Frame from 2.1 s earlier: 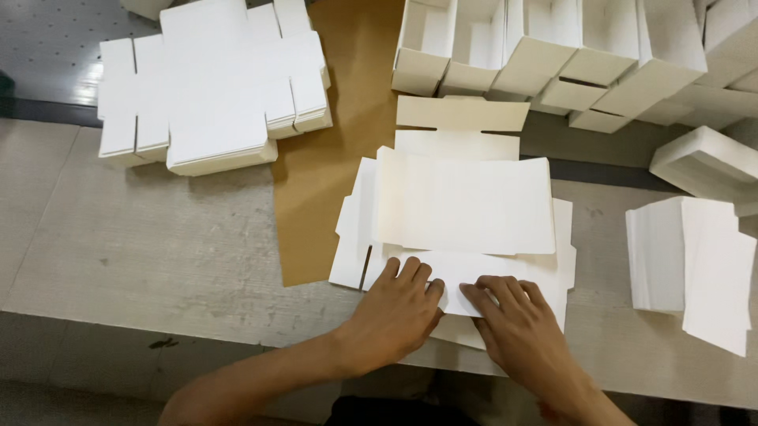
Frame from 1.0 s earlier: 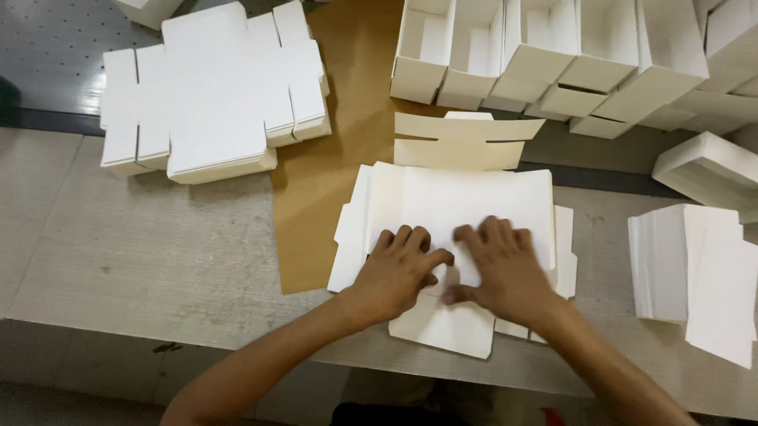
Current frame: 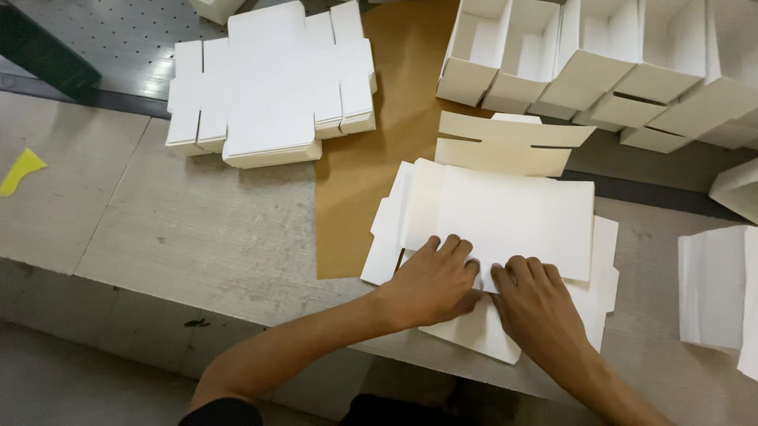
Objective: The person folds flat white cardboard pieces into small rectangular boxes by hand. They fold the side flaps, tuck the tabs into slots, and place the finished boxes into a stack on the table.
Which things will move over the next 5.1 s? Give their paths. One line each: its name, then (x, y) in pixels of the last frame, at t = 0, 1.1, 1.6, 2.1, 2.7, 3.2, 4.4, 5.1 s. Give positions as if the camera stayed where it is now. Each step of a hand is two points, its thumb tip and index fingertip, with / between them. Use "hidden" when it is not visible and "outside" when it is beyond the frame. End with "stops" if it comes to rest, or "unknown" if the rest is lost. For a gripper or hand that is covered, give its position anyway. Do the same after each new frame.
white cardboard folding box: (502, 221) (495, 200) (502, 208) (497, 232) (486, 258) (488, 257) (495, 253) (494, 249)
left hand: (477, 298)/(459, 273) (469, 254)/(474, 218) (474, 255)/(473, 240) (431, 167)/(415, 135) (435, 202)/(458, 208) (424, 236)/(445, 240) (441, 282)/(437, 249) (463, 281)/(444, 255)
right hand: (501, 290)/(501, 278) (479, 261)/(490, 204) (506, 272)/(499, 241) (540, 279)/(523, 286) (574, 278)/(539, 283) (555, 272)/(535, 278) (556, 285)/(540, 283) (588, 322)/(540, 290)

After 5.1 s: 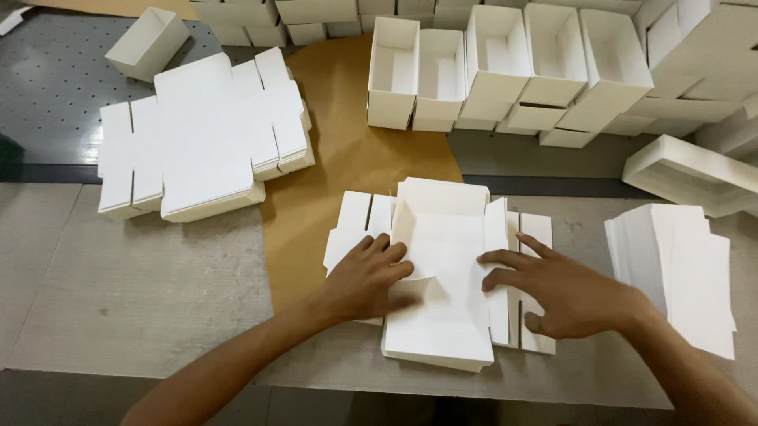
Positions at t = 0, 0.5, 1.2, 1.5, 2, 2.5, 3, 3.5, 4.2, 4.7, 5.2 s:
white cardboard folding box: (441, 263) (441, 264) (444, 262) (442, 261) (444, 255) (440, 246) (443, 243) (438, 241) (444, 235) (443, 230) (440, 222)
left hand: (417, 299)/(396, 277) (410, 345)/(400, 280) (415, 347)/(401, 278) (414, 340)/(412, 277) (417, 277)/(406, 268) (401, 273)/(410, 272) (399, 271)/(414, 270) (401, 264)/(412, 265) (400, 268)/(414, 268) (388, 273)/(421, 271) (404, 275)/(412, 246)
right hand: (535, 319)/(488, 295) (501, 329)/(494, 297) (494, 349)/(490, 294) (471, 316)/(495, 291) (457, 273)/(487, 276) (475, 274)/(458, 268) (480, 275)/(462, 270) (477, 351)/(461, 265) (480, 303)/(466, 270) (477, 280)/(471, 262) (476, 259)/(501, 239)

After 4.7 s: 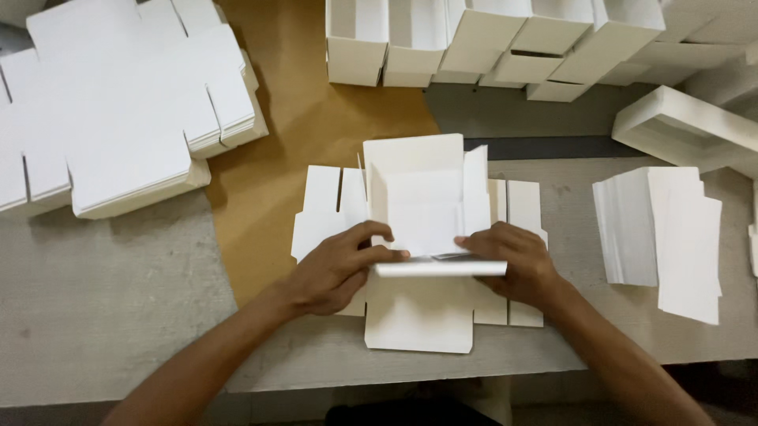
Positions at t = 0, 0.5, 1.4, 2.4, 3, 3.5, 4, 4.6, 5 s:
white cardboard folding box: (424, 211) (420, 201) (423, 199) (409, 209) (407, 212) (422, 214) (427, 225) (423, 222) (422, 214)
left hand: (365, 264)/(403, 260) (382, 262)/(390, 230) (390, 271)/(388, 211) (469, 234)/(461, 216) (392, 278)/(368, 264) (418, 277)/(420, 270) (402, 277)/(397, 275) (397, 277)/(396, 270) (390, 288)/(386, 266)
right hand: (463, 262)/(457, 245) (461, 239)/(489, 217) (469, 246)/(467, 219) (462, 251)/(461, 230) (463, 247)/(474, 245) (437, 282)/(459, 278) (420, 313)/(429, 282) (420, 300)/(432, 283) (469, 267)/(453, 247)

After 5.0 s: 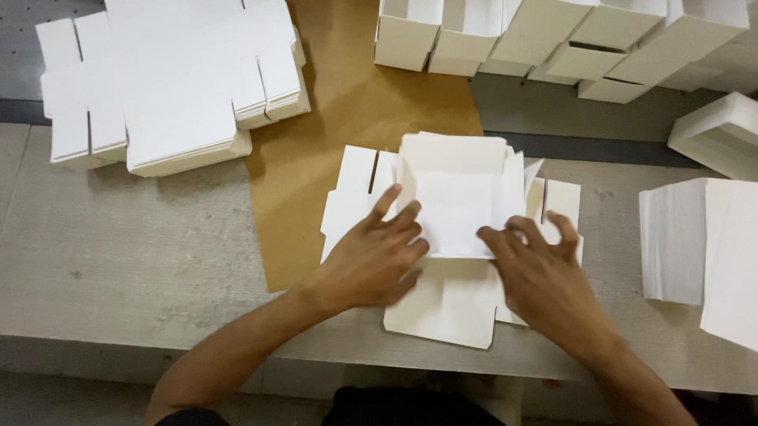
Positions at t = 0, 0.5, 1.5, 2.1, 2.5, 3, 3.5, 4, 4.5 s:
white cardboard folding box: (458, 204) (461, 211) (457, 214) (471, 208) (491, 214) (489, 212) (484, 228) (460, 246) (449, 258)
left hand: (418, 273)/(416, 251) (449, 312)/(446, 267) (456, 310)/(433, 288) (417, 253)/(410, 239) (437, 274)/(478, 251) (422, 246)/(432, 249) (439, 267)/(428, 253) (419, 253)/(405, 248) (422, 293)/(394, 243)
right hand: (501, 262)/(486, 240) (457, 286)/(465, 277) (459, 288)/(464, 282) (479, 270)/(489, 260) (447, 287)/(460, 282) (462, 281)/(466, 271) (462, 271)/(457, 263) (493, 281)/(476, 278) (498, 292)/(488, 256)

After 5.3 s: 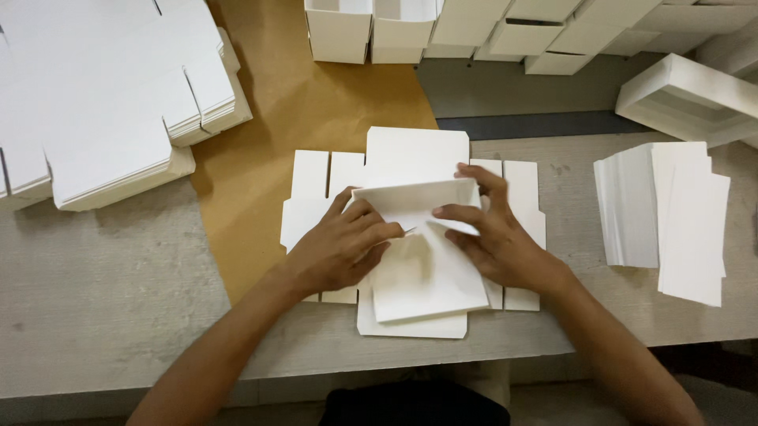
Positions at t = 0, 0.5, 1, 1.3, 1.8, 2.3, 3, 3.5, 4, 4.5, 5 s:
white cardboard folding box: (423, 239) (426, 236) (428, 233) (426, 216) (420, 212) (423, 211) (403, 206) (400, 207) (398, 226) (398, 229) (426, 216)
left hand: (381, 244)/(406, 227) (387, 248)/(403, 242) (387, 300)/(408, 250) (388, 248)/(395, 237) (384, 252)/(400, 222) (390, 256)/(397, 220) (385, 246)/(362, 223) (370, 232)/(360, 226) (391, 256)/(392, 259) (394, 266)/(390, 259) (390, 265)/(384, 256)
right hand: (451, 231)/(437, 213) (454, 233)/(442, 234) (468, 244)/(444, 243) (457, 291)/(436, 233) (460, 222)/(450, 215) (448, 222)/(463, 203) (432, 232)/(450, 205) (424, 242)/(449, 233) (405, 286)/(421, 270) (407, 284)/(424, 275) (480, 230)/(491, 218)

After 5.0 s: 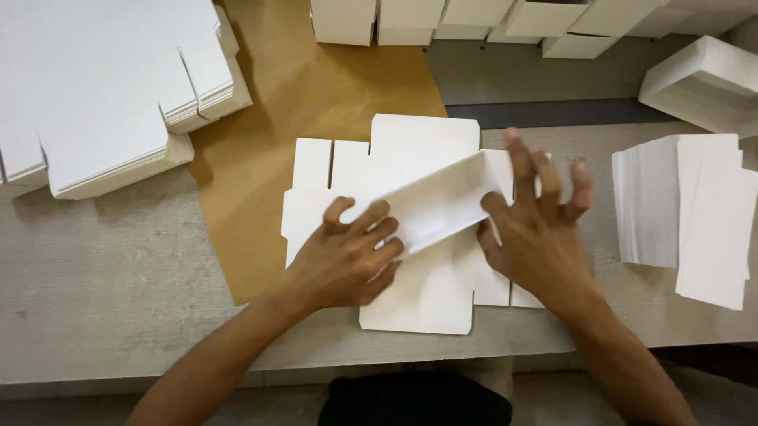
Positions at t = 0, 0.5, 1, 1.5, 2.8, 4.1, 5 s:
white cardboard folding box: (434, 207) (441, 215) (439, 216) (432, 215) (518, 265) (459, 261) (467, 262)
flat white cardboard insert: (715, 234) (715, 234) (715, 234) (715, 234) (711, 247) (456, 255) (467, 262)
left hand: (396, 259)/(389, 249) (428, 286)/(407, 261) (420, 275)/(403, 267) (409, 264)/(398, 255) (484, 259)/(481, 236) (431, 259)/(443, 197) (434, 261)/(444, 197)
right hand: (491, 222)/(503, 210) (435, 266)/(436, 255) (429, 262)/(436, 264) (429, 249)/(440, 248) (704, 275)/(719, 283) (499, 310)/(447, 280) (443, 324)/(459, 309)

